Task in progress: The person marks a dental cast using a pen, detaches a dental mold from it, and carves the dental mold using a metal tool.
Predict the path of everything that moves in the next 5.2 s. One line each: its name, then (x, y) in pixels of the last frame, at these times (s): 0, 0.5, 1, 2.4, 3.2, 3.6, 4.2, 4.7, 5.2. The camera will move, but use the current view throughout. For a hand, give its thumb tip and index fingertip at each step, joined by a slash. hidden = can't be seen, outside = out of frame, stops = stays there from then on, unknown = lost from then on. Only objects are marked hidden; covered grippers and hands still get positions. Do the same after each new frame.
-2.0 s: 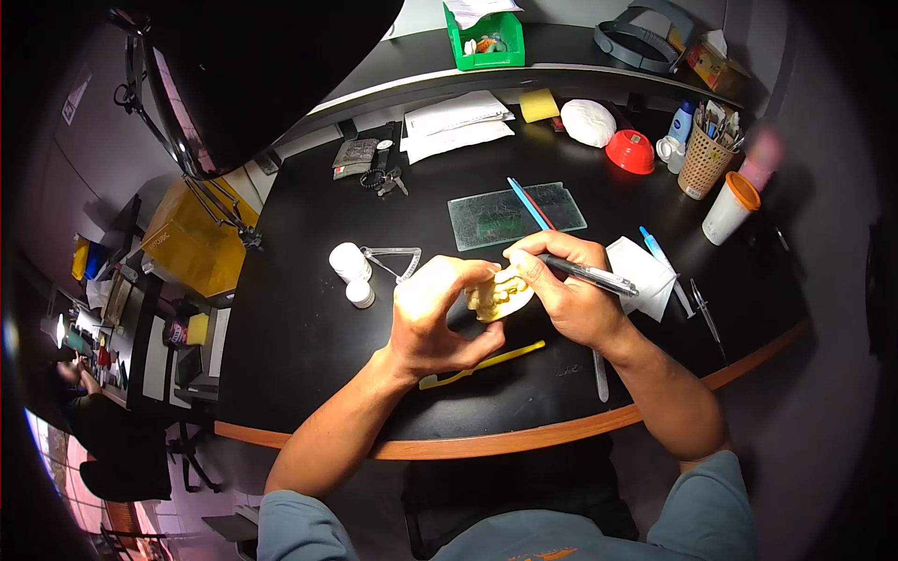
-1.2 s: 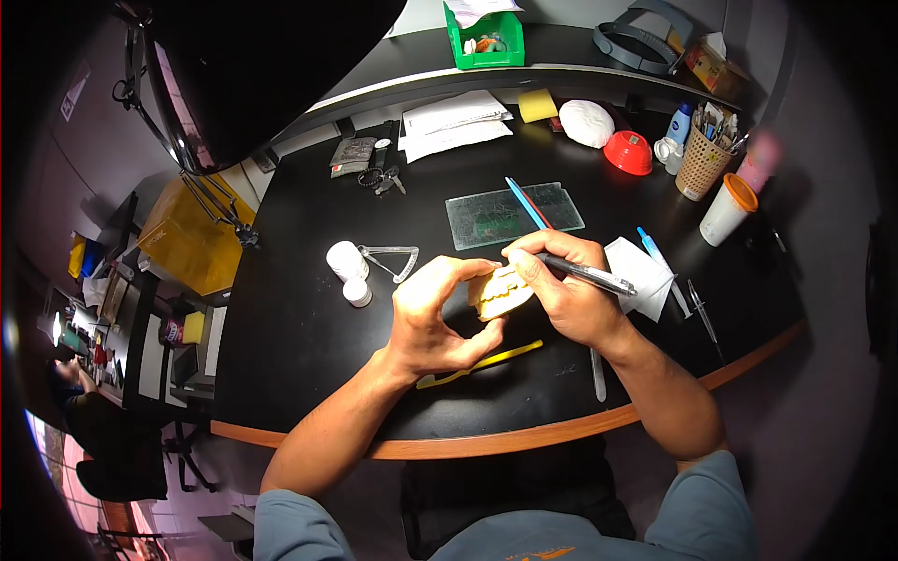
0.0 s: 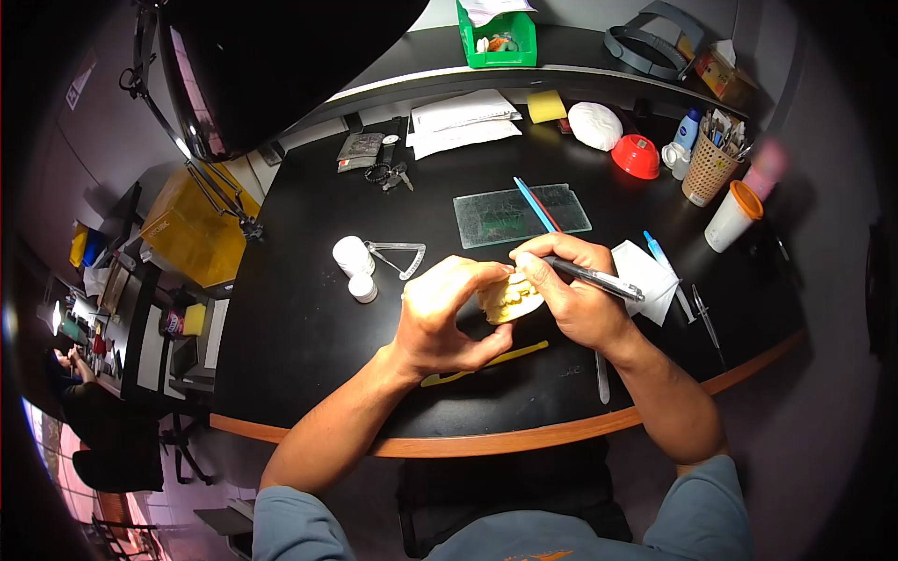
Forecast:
black and clear pen: hidden (593, 278) (588, 277) (586, 284) (590, 284) (601, 273) (598, 285) (579, 295) (589, 301)

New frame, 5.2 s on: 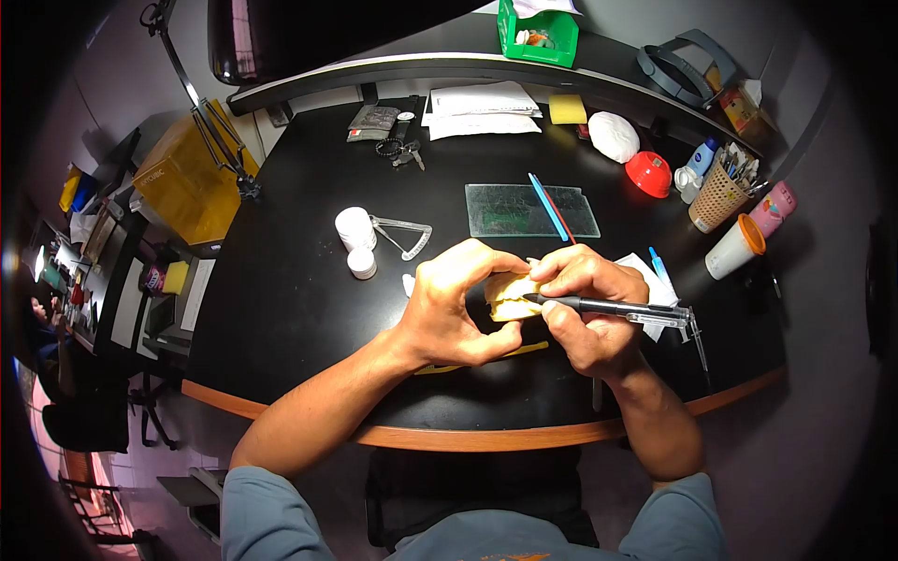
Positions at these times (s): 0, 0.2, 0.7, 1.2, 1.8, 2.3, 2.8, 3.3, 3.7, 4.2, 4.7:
yellow upper dental cast: (509, 288) (507, 287) (507, 288) (507, 289) (506, 289) (507, 289) (513, 288) (507, 268) (505, 273) (502, 279) (508, 280)
yellow lower dental cast: (515, 310) (513, 310) (512, 310) (512, 310) (511, 310) (510, 310) (518, 311) (517, 290) (516, 293) stops
left hand: (513, 319)/(523, 269) (513, 318)/(522, 268) (515, 320)/(521, 269) (515, 321)/(521, 270) (514, 322)/(521, 270) (514, 322)/(520, 271) (514, 321)/(522, 270) (511, 301)/(508, 250) (508, 301)/(509, 250) (512, 308)/(512, 257) (513, 310)/(517, 258)
right hand: (547, 309)/(549, 295) (545, 308)/(546, 295) (543, 308)/(544, 292) (546, 309)/(547, 296) (545, 310)/(544, 298) (545, 309)/(546, 299) (554, 300)/(556, 294) (556, 270)/(564, 256) (555, 273)/(558, 260) stops

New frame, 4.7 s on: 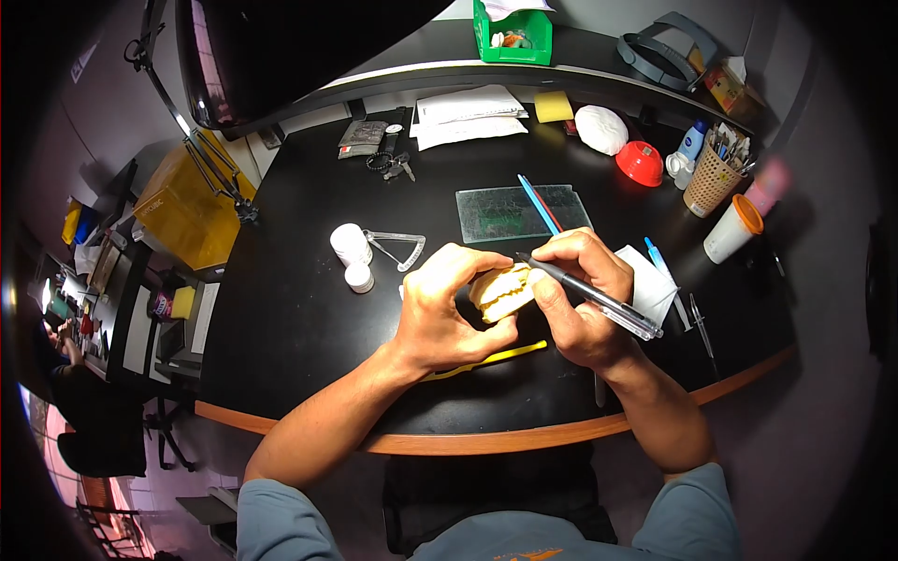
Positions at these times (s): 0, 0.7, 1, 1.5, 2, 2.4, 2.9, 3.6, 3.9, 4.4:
black and clear pen: (589, 293) (603, 278) (620, 283) (613, 291) (607, 302) stops
right hand: (539, 275)/(541, 257) (552, 260)/(553, 248) (564, 272)/(563, 266) (559, 283)/(559, 283) (552, 291)/(555, 286) (556, 287)/(557, 283) stops

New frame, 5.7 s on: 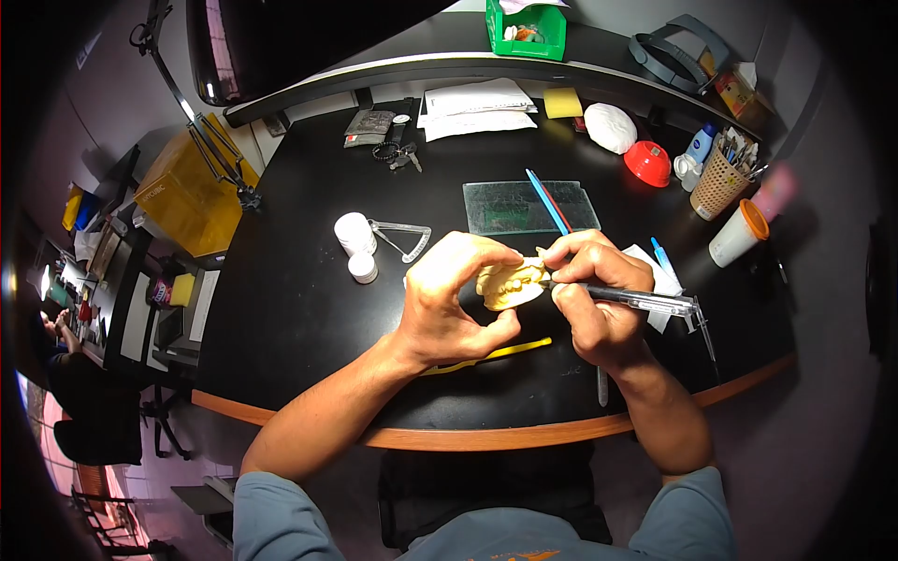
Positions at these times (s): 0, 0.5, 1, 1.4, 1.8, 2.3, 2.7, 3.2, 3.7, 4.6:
black and clear pen: (619, 295) (623, 294) (585, 266) (559, 270) (554, 300) (558, 296) (577, 208) (599, 188) (493, 146) (489, 151)
yellow upper dental cast: hidden (510, 276) (485, 254) (483, 250) (469, 250) (474, 251) (462, 233) (490, 269) (492, 272) (496, 279)
yellow lower dental cast: hidden (518, 294) (493, 271) (489, 266) (483, 265) (484, 266) (473, 248) (500, 279) (501, 283) (502, 288)
right hand: (563, 286)/(562, 283) (566, 284)/(566, 278) (549, 251)/(551, 241) (533, 258)/(531, 245) (525, 277)/(520, 257) (544, 272)/(539, 254) (546, 240)/(555, 240) (564, 226)/(578, 180) (523, 156)/(521, 147) (551, 277)/(547, 271)

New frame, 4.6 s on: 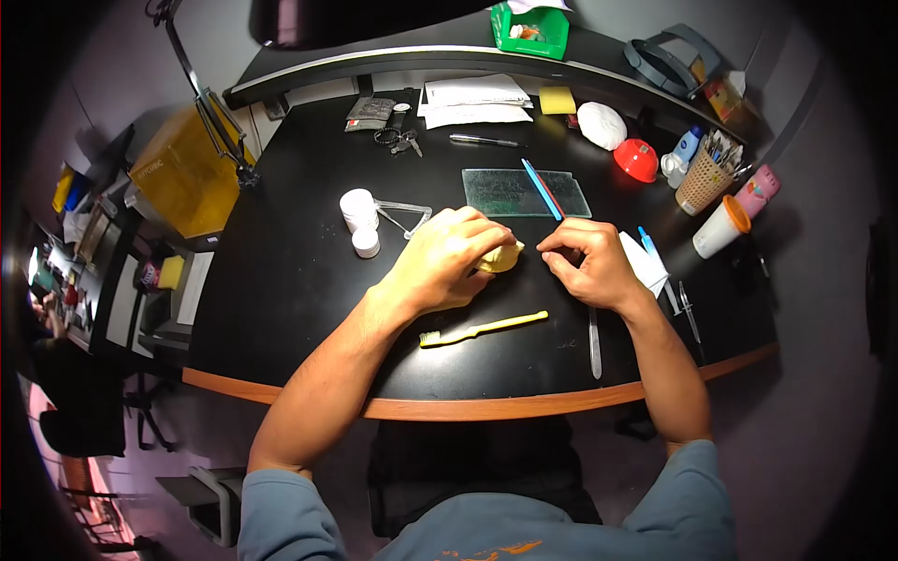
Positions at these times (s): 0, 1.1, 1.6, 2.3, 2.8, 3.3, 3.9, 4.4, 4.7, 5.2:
yellow upper dental cast: (497, 254) (509, 241) (447, 187) (447, 216) (447, 233) (451, 237) (448, 241) (452, 227) stops
yellow lower dental cast: (502, 264) (520, 258) stops
white dental mold: (419, 274) (419, 274) (419, 274) (419, 274) (419, 274) (419, 274) (419, 274) (419, 274) (419, 274) (458, 261)
metal scalpel: (593, 341) (593, 341) (593, 341) (593, 341) (593, 341) (591, 335) (569, 320) (563, 314) (578, 209) (585, 259)
left hand: (484, 275)/(511, 243) (487, 257)/(504, 237) (424, 176)/(427, 159) (435, 189)/(449, 184) (435, 212)/(455, 211) (437, 213)/(448, 216) (416, 237)/(435, 214) (405, 243)/(418, 234) (399, 283)/(418, 261) (466, 281)/(459, 252)
right hand: (548, 255)/(544, 250) (540, 266)/(538, 264) (524, 284)/(511, 253) (601, 225)/(600, 221) (604, 293)/(591, 294) (598, 316)/(586, 307) (596, 315)/(595, 306) (586, 309)/(588, 299) (569, 245)/(577, 239) (544, 258)/(556, 249)

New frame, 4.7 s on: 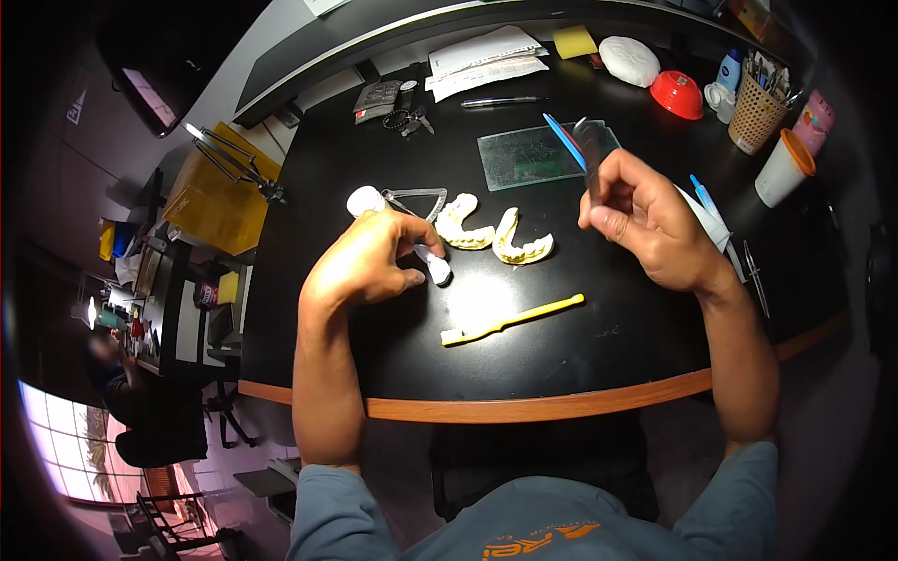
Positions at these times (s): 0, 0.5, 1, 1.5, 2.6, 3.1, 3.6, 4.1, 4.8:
white dental mold: (435, 265) (464, 250) (522, 239) (528, 231) (535, 247) (536, 247) (537, 249) (538, 251) (529, 260)
metal scalpel: (592, 168) (607, 235) (585, 248) (607, 263) (619, 281) (615, 287) (619, 294) (608, 303) (610, 316)
left hand: (413, 279)/(432, 252) (475, 272)/(463, 240) (537, 254)/(531, 211) (522, 235)/(530, 193) (527, 255)/(538, 210) (528, 254)/(539, 210) unknown
right hand: (591, 214)/(600, 205) (558, 237)/(571, 224) (552, 241)/(556, 231) (576, 246)/(573, 235) (567, 253)/(572, 251) (564, 258)/(569, 255) (562, 262)/(570, 262) (557, 270)/(565, 262) (556, 280)/(571, 275)

